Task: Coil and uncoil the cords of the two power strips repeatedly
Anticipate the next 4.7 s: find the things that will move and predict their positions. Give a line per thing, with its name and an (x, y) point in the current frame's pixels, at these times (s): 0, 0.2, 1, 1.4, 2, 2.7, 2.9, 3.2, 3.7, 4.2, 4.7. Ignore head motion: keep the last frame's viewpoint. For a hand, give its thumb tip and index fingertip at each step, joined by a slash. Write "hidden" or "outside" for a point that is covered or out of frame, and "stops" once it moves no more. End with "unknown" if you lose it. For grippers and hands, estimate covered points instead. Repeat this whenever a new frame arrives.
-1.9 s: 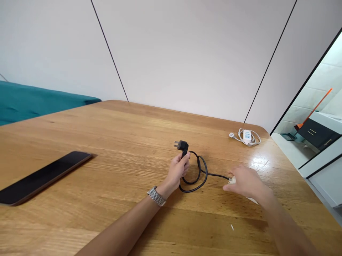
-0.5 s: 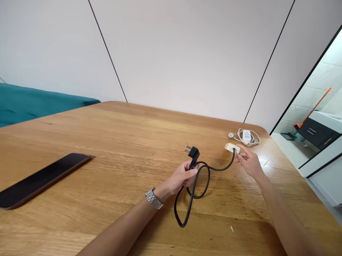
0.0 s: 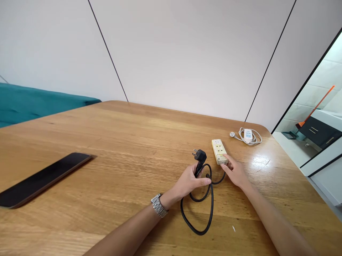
cream power strip with black cord: (220, 151) (220, 152) (222, 151) (221, 151) (220, 151) (219, 154) (218, 158) (218, 162) (216, 159) (217, 169) (223, 162)
left hand: (211, 179)/(200, 174) (212, 179)/(201, 175) (209, 171)/(200, 180) (213, 174)/(205, 183) (212, 178)/(209, 175) (197, 159)/(197, 172) (176, 145)/(180, 157) (167, 144)/(169, 153) (158, 144)/(165, 152) (148, 140)/(156, 149) unknown
right hand: (223, 164)/(223, 155) (223, 165)/(223, 159) (226, 175)/(220, 177) (220, 180)/(215, 183) (215, 184)/(214, 193) (212, 177)/(211, 166) (208, 186)/(208, 167) (213, 178)/(215, 157) (216, 169)/(224, 147) (224, 178)/(222, 157) (236, 158)/(239, 143)

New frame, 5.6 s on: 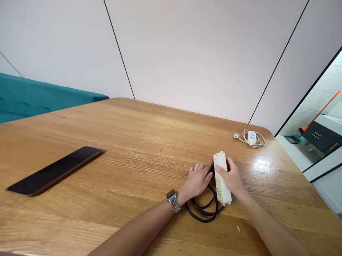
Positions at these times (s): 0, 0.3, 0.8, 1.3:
left hand: (212, 172)/(211, 175) (210, 169)/(211, 173) (210, 166)/(211, 169) (200, 152)/(201, 162)
right hand: (216, 165)/(218, 160) (225, 162)/(227, 159) (224, 168)/(224, 164) (188, 213)/(184, 198)

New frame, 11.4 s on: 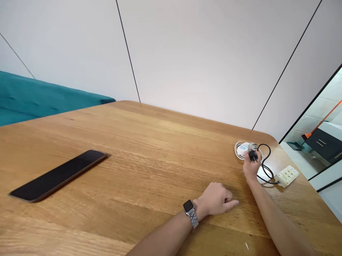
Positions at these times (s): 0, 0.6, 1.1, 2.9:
cream power strip with black cord: (287, 176) (283, 180) (313, 174) (305, 174)
white power strip with white cord: (244, 149) (245, 150) (248, 150) (260, 152)
left hand: (236, 202)/(222, 205) (234, 184)/(227, 179) (279, 150)/(280, 164) (199, 121)/(197, 136)
right hand: (246, 152)/(250, 149) (335, 128)/(309, 131) (269, 140)/(261, 143) (227, 179)/(230, 183)

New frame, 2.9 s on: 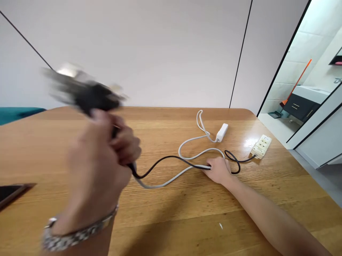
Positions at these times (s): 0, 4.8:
cream power strip with black cord: (261, 146) (261, 157)
white power strip with white cord: (222, 132) (260, 142)
right hand: (202, 167)/(207, 169) (185, 171)/(192, 172)

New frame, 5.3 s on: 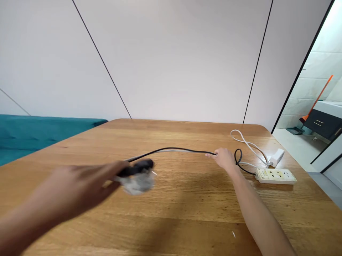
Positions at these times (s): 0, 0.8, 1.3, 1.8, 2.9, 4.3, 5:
cream power strip with black cord: (276, 176) (272, 181) (272, 181) (272, 182) (270, 189) (263, 195) (268, 195)
left hand: (131, 180)/(134, 175) (211, 185)/(215, 174) (203, 168)/(208, 163) (199, 164)/(200, 157) unknown
right hand: (206, 154)/(215, 161) (200, 144)/(192, 156) (201, 163)/(202, 151) (211, 184)/(220, 180) (209, 219)/(216, 207) (223, 156)/(227, 167) (228, 155)/(228, 164)

